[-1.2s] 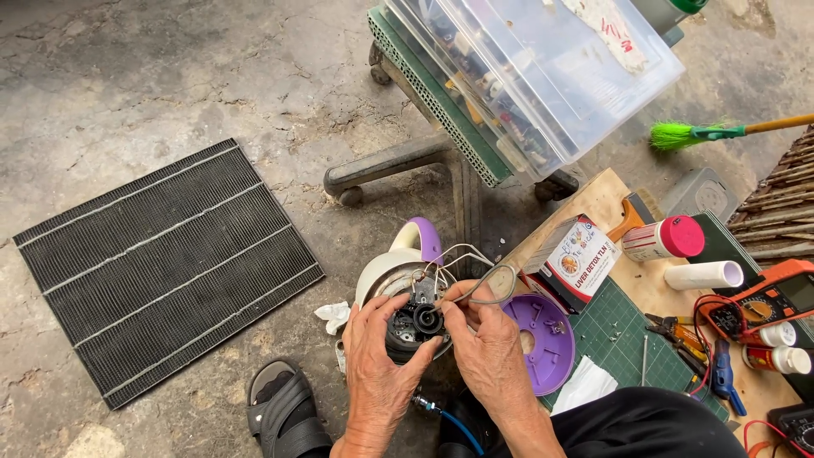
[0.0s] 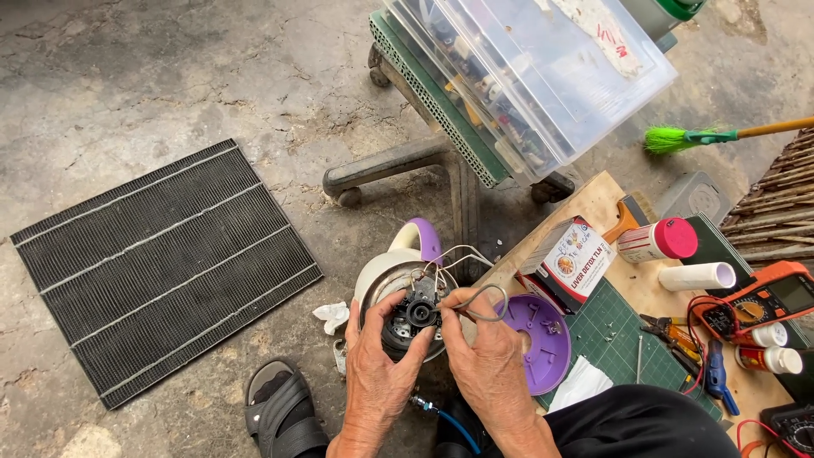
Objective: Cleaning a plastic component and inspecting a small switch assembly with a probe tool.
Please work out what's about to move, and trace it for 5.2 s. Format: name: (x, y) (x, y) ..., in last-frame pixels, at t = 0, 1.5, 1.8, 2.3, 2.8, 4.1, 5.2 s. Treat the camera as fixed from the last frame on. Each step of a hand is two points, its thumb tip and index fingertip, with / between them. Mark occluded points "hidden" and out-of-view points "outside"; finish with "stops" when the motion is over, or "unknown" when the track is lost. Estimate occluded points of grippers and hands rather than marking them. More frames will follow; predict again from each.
white and purple electric kettle: (399, 299) (398, 299) (396, 302) (411, 309) (431, 321) (423, 319) (403, 292)
black switch assembly: (420, 310) (419, 317) (419, 319) (425, 318) (445, 323) (441, 324) (447, 254)
looped metal wire probe: (482, 304) (472, 300) (474, 301) (617, 292) (656, 346) (608, 367) (608, 367)
left hand: (429, 334)/(405, 298) (430, 342)/(406, 299) (433, 342)/(409, 298) (438, 341)/(425, 312) (453, 341)/(438, 318) (447, 348)/(422, 303) (351, 289)/(348, 268)
right hand: (451, 317)/(448, 312) (440, 313)/(440, 312) (439, 315)/(440, 313) (549, 314)/(555, 306) (637, 374)/(625, 378) (465, 337)/(453, 333) (471, 270)/(469, 271)

